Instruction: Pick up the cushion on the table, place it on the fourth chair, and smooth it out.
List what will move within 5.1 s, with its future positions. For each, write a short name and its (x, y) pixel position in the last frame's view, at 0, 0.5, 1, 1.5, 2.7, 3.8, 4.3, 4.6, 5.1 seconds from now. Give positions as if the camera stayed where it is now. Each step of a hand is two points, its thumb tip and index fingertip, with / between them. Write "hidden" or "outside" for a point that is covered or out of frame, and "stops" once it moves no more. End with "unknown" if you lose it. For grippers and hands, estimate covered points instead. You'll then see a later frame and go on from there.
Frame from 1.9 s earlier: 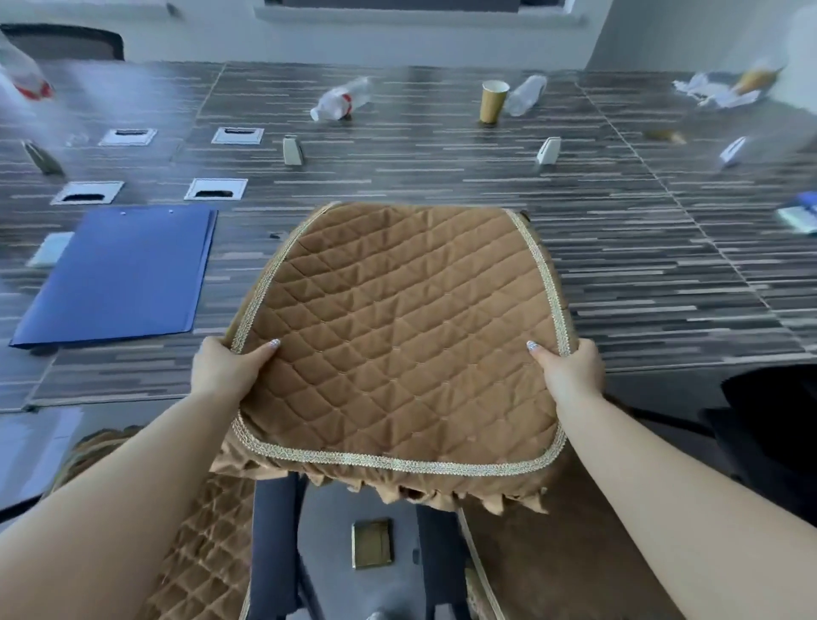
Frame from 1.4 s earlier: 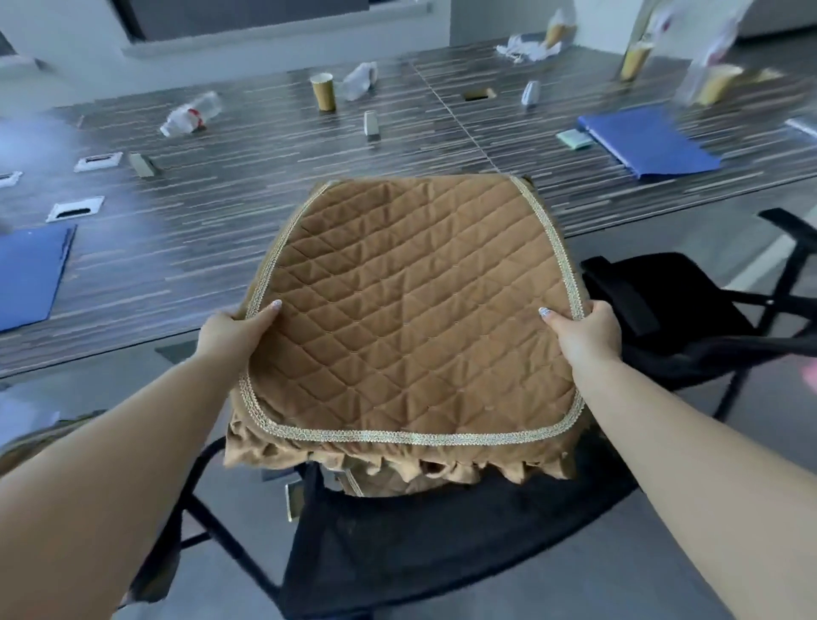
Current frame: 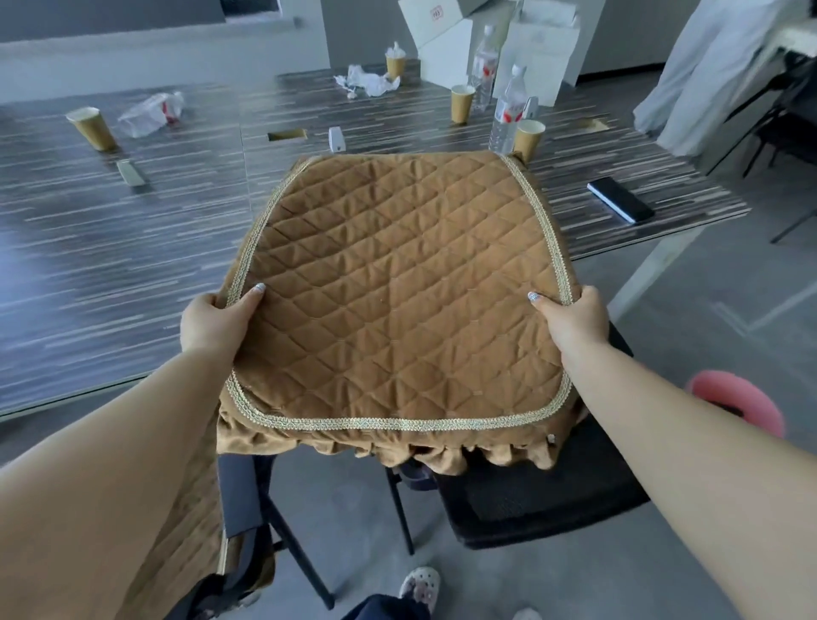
brown quilted cushion with ruffle and tie: (402, 297) (444, 282) (437, 212) (481, 271) (544, 444) (471, 385) (465, 388) stops
left hand: (264, 283)/(244, 307) (356, 310)/(336, 333) (427, 287)/(380, 280) (551, 180)/(515, 187) (460, 427)/(440, 462) (421, 406)/(404, 415) (415, 414)/(394, 425) (423, 410)/(391, 406) (457, 382)/(438, 352)
right hand: (530, 291)/(557, 296) (570, 244)/(589, 240) (587, 161)/(591, 144) (572, 171)/(568, 138) (631, 367)/(647, 376) (540, 361)/(556, 357) (534, 371)/(549, 367) (529, 370)/(541, 358) (473, 376)/(461, 345)

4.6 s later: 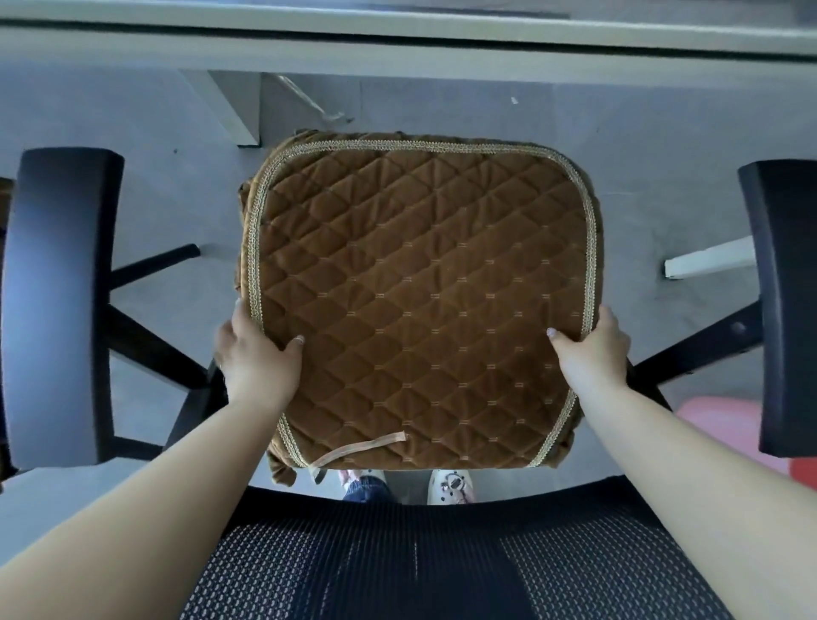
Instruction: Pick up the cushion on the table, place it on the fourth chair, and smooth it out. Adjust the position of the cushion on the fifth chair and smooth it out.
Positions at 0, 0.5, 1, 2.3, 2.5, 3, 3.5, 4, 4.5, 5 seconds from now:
brown quilted cushion with ruffle and tie: (421, 304) (423, 308) (421, 299) (456, 238) stops
left hand: (298, 333)/(242, 302) (401, 293)/(390, 220) (386, 387)/(383, 311) outside unknown
right hand: (549, 327)/(587, 310) (437, 291)/(444, 222) (441, 404)/(448, 324) outside unknown

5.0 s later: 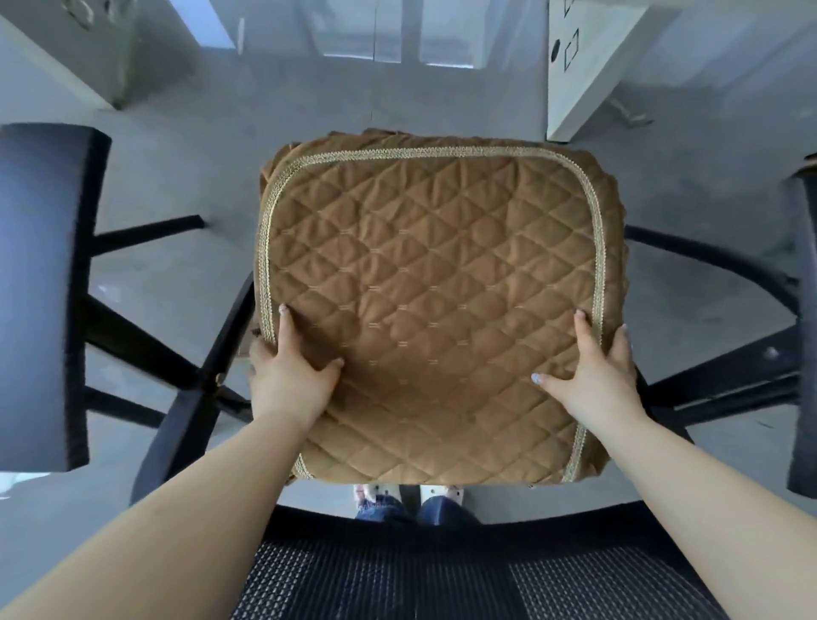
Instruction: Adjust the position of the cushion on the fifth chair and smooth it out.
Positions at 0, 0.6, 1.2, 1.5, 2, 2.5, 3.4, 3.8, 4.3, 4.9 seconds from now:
light brown quilted cushion: (437, 313) (440, 317) (377, 393) stops
left hand: (341, 356)/(280, 302) (354, 358)/(287, 301) (299, 392)/(263, 335) unknown
right hand: (532, 372)/(582, 307) (529, 378)/(584, 324) (372, 387)/(363, 344) unknown

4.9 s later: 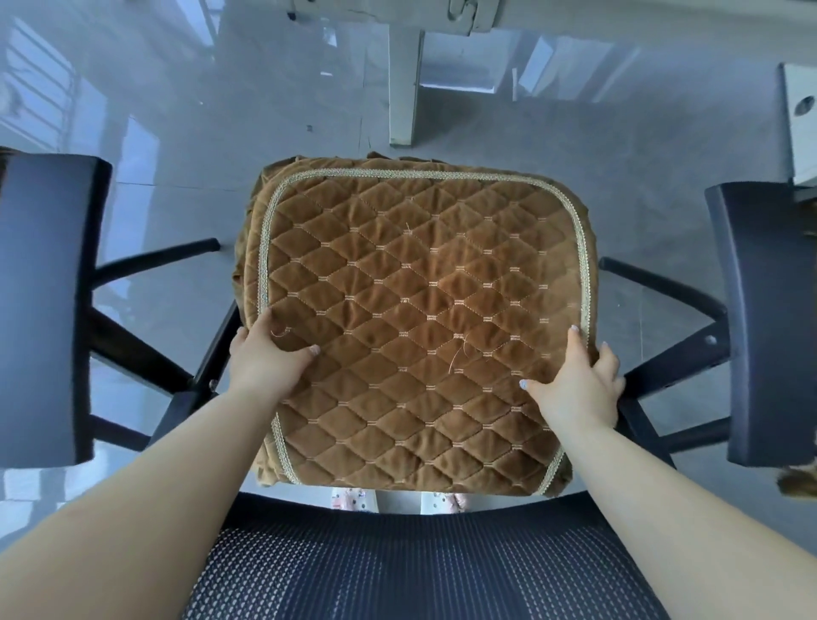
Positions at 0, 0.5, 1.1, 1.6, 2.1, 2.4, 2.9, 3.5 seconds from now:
brown quilted cushion with gold trim: (421, 330) (393, 238) stops
left hand: (317, 343)/(269, 303) (169, 405)/(146, 370) unknown
right hand: (525, 376)/(578, 324) (252, 368)/(272, 294) unknown

